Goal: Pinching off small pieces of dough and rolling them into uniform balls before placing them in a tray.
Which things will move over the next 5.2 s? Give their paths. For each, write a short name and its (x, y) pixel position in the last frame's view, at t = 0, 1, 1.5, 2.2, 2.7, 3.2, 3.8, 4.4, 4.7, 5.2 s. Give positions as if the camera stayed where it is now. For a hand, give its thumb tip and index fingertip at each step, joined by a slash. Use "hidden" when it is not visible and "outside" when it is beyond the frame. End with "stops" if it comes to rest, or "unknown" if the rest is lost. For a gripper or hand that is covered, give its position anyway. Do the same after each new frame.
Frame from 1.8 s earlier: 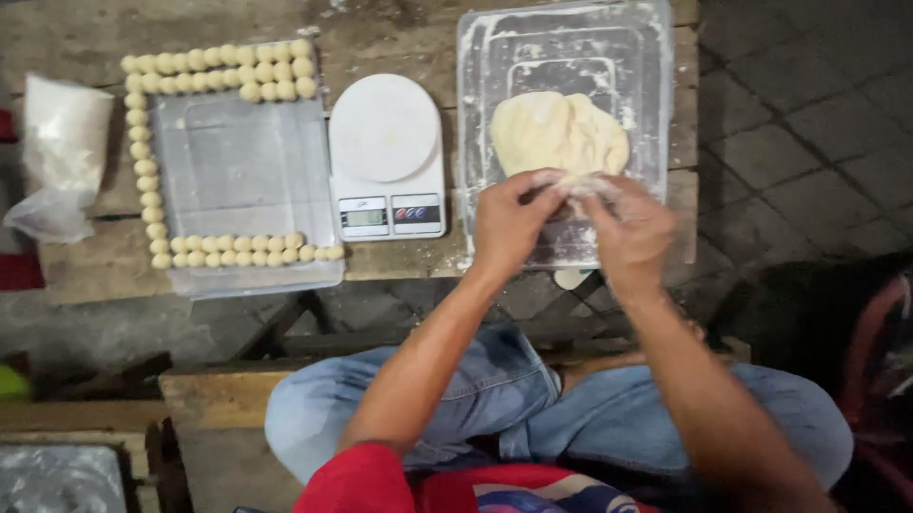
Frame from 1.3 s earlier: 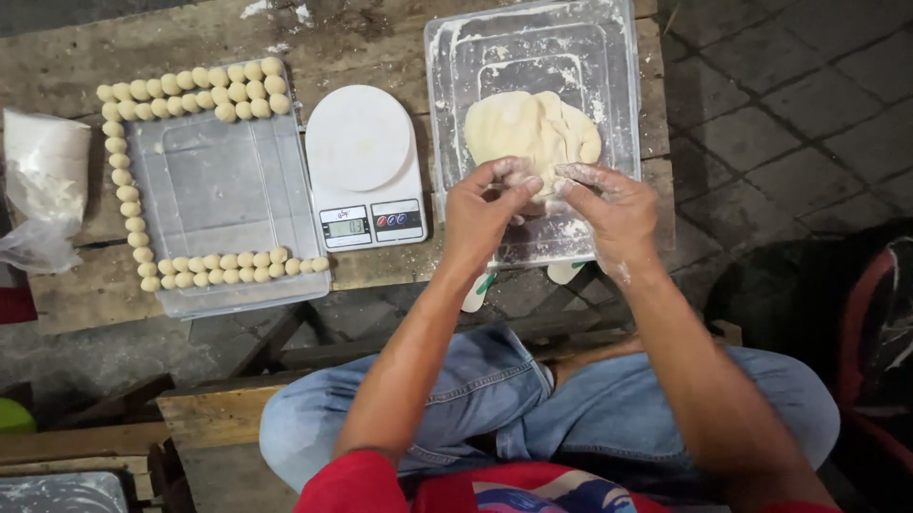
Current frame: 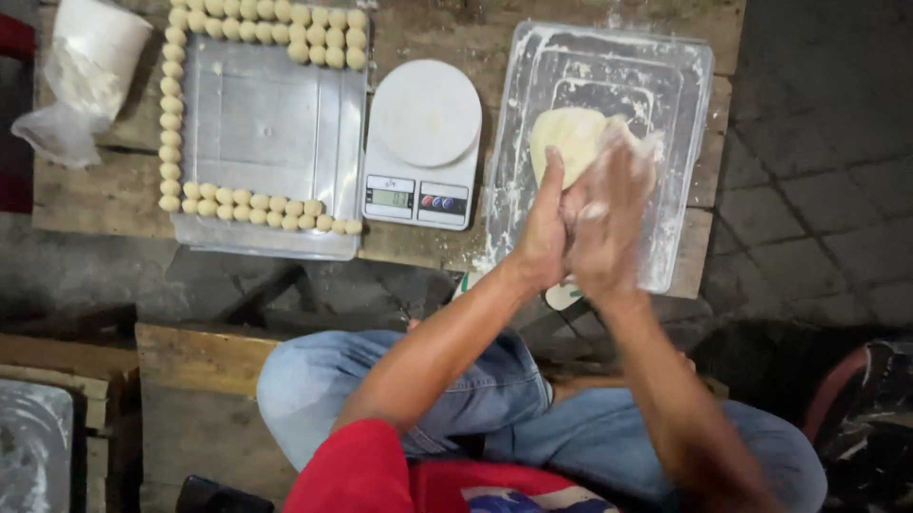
small dough ball: hidden (599, 218) hidden hidden (591, 184) (601, 181) (449, 179) (313, 178) (320, 182) (332, 188)
left hand: (549, 156)/(625, 151) (601, 186)/(621, 158) (573, 160)/(598, 175) (573, 159)/(613, 170) (581, 168)/(615, 148) (575, 160)/(604, 143) (577, 177)/(576, 154) (310, 198)/(311, 179) (319, 193)/(319, 183) (364, 182)/(351, 178)
right hand: (595, 206)/(609, 136) (674, 168)/(664, 109) (571, 236)/(573, 160) (561, 212)/(589, 158) (649, 162)/(651, 128) (595, 198)/(611, 164) (600, 215)/(620, 153) (610, 204)/(626, 158) (614, 203)/(630, 160) (639, 185)/(653, 175)

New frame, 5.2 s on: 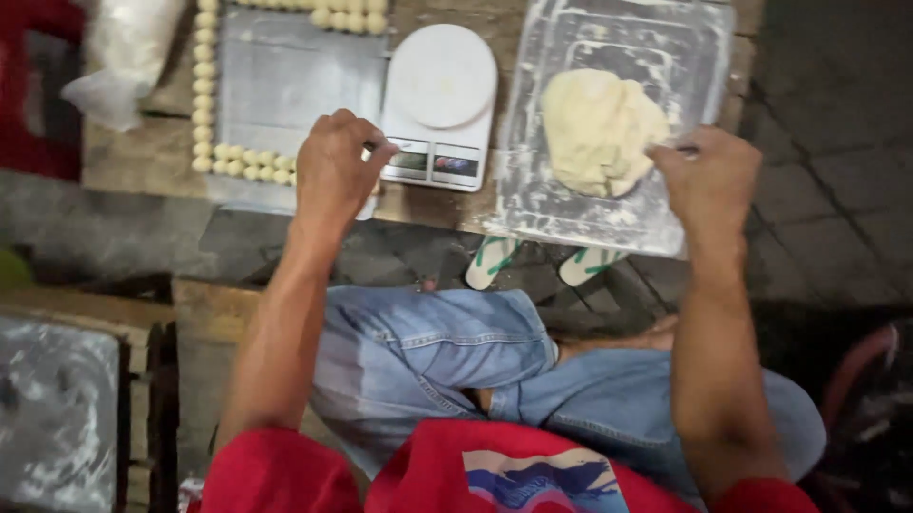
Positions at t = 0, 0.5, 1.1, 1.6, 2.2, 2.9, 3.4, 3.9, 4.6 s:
small dough ball: hidden hidden (638, 182) (681, 155) (623, 174) (469, 93) (463, 94) (463, 94) (474, 93)
left hand: (392, 151)/(381, 147) (598, 192)/(617, 169) (597, 199)/(621, 172) (605, 207)/(614, 169) (617, 188)/(615, 146) (472, 106)/(461, 88) (533, 122)/(521, 79) (597, 172)/(596, 174) (469, 98)/(466, 90)
right hand: (655, 157)/(669, 148) (618, 203)/(633, 177) (629, 189)/(645, 182) (673, 160)/(692, 154) (628, 177)/(635, 180) (648, 174)/(651, 160) (657, 174)/(658, 156) (665, 173)/(682, 169) (670, 169)/(679, 151)

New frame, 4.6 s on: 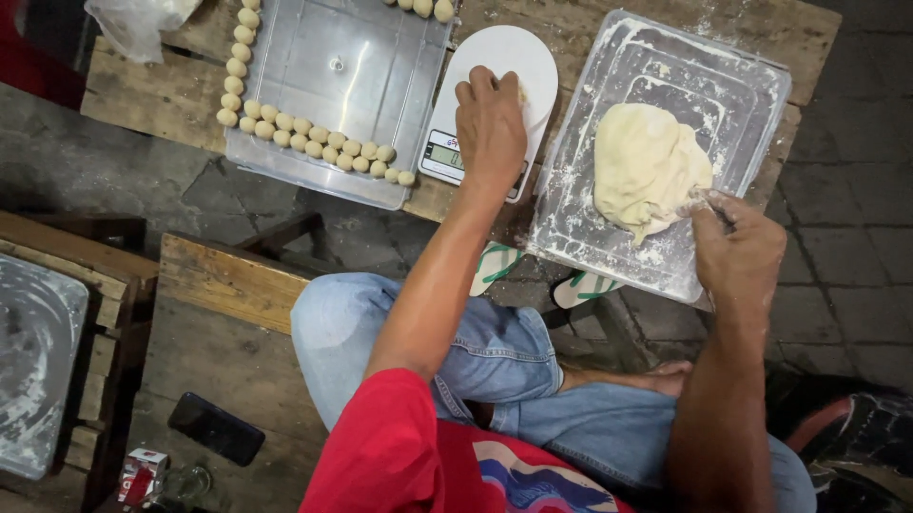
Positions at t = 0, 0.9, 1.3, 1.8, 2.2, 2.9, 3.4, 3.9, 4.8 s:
small dough ball: (521, 94) (657, 189) (646, 188) (667, 193) hidden hidden hidden hidden (382, 132)
left hand: (512, 98)/(511, 89) (639, 197)/(656, 176) (642, 176)/(636, 163) (667, 176)/(644, 138) (640, 162)/(659, 151) (631, 149)/(667, 176) (636, 233)/(632, 153) (634, 196)/(651, 176) (378, 145)/(389, 132)
right hand: (702, 214)/(713, 198) (670, 204)/(679, 185) (640, 207)/(656, 188) (680, 197)/(682, 192) (651, 205)/(654, 181) (608, 251)/(637, 193) (612, 234)/(629, 164) (713, 194)/(719, 142) (689, 194)/(700, 168)

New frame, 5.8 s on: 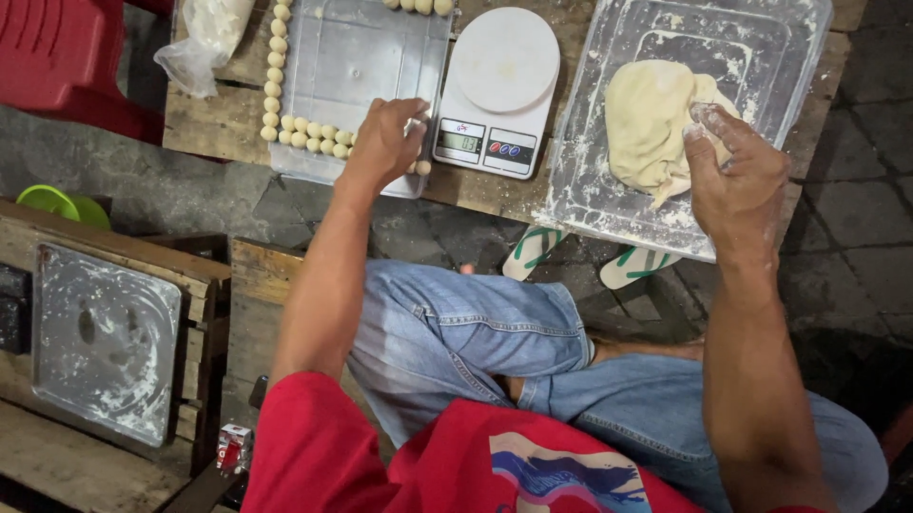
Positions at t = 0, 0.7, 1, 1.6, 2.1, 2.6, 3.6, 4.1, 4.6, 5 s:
small dough ball: (414, 128) (415, 143) stops
small dough ball: hidden hidden hidden hidden hidden (670, 167) (533, 60) (521, 60) (509, 59) (509, 59)
left hand: (416, 131)/(423, 106) (454, 112)/(448, 76) (538, 86)/(461, 31) (554, 99)/(482, 15) (646, 188)/(681, 148) (643, 197)/(657, 151) (538, 81)/(536, 54) (524, 84)/(525, 45) (640, 151)/(643, 133) (636, 160)/(644, 143)
right hand: (697, 142)/(705, 113) (695, 141)/(708, 120) (693, 143)/(703, 124) (706, 159)/(721, 147) (674, 187)/(686, 188) (683, 185)/(696, 167) (683, 155)/(687, 134) (686, 169)/(701, 148) (665, 185)/(682, 153) (664, 173)/(678, 141)

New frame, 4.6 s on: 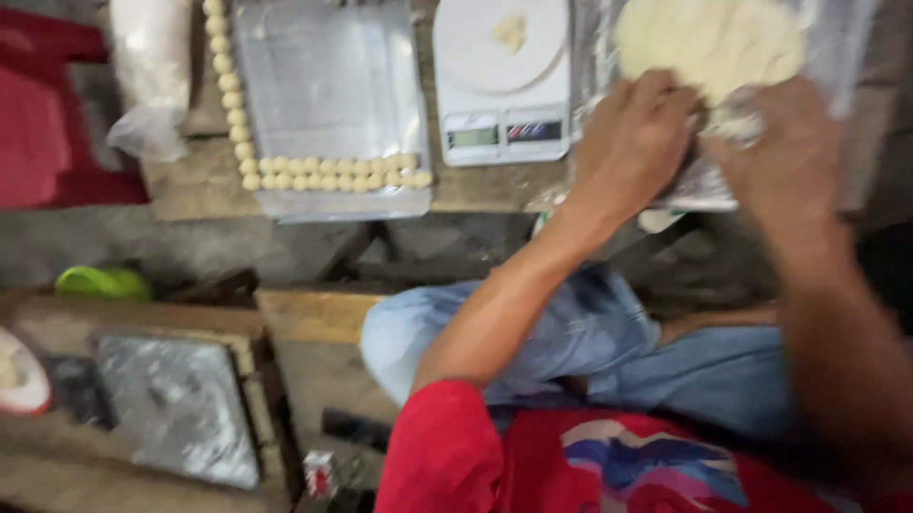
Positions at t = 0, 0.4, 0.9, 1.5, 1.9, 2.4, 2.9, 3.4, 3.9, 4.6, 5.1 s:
small dough ball: (509, 33) (509, 33) (509, 33) (505, 22) (571, 43) (686, 79) (714, 111) hidden hidden (700, 117) (701, 112)
left hand: (689, 121)/(692, 98) (686, 136)/(695, 112) (674, 123)/(678, 106) (496, 37)/(493, 28) (516, 45)/(510, 0) (681, 96)/(693, 41) (692, 98)/(724, 76) (654, 67)/(664, 56) (665, 85)/(671, 67) (680, 101)/(686, 75) (685, 88)/(706, 55)
right hand: (713, 149)/(737, 108) (716, 141)/(738, 101) (709, 145)/(741, 110) (713, 137)/(751, 104) (716, 139)/(745, 112) (745, 114)/(746, 86) (697, 125)/(711, 111) (692, 162)/(724, 127) (698, 151)/(724, 138) (713, 130)/(718, 108) (695, 138)/(693, 116)

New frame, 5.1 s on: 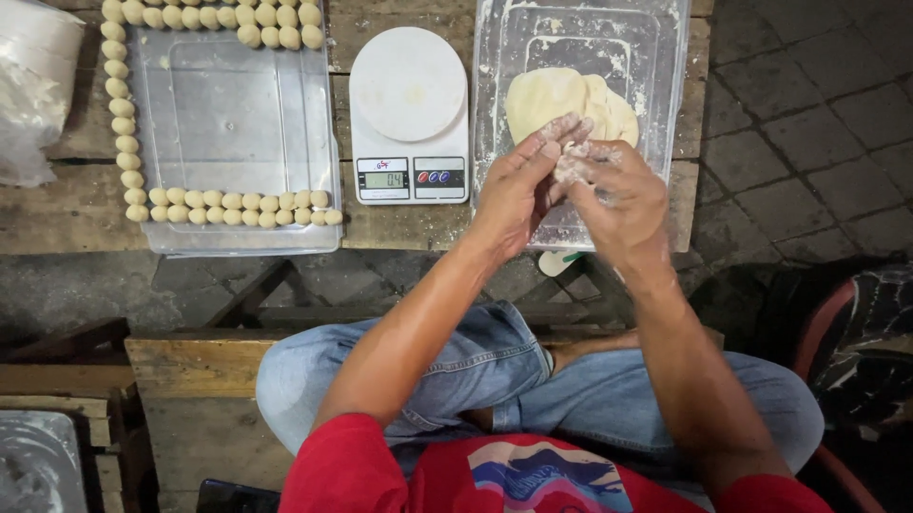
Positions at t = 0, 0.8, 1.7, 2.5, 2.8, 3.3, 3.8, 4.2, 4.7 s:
small dough ball: (569, 161) (582, 157) hidden (388, 97) (414, 100) (463, 105) hidden hidden hidden
left hand: (556, 143)/(569, 118) (576, 160)/(572, 134) (402, 81)/(389, 65) (465, 89)/(479, 51) (399, 86)/(383, 80) (467, 98)/(467, 102) (549, 121)/(567, 98) (586, 161)/(624, 159) (556, 174)/(577, 148)
right hand: (569, 181)/(564, 164) (596, 169)/(605, 156) (608, 158)/(610, 143) (618, 142)/(617, 137) (614, 146)/(613, 139) (573, 157)/(581, 127) (572, 173)/(573, 150) (596, 182)/(619, 111) (534, 252)/(539, 145)

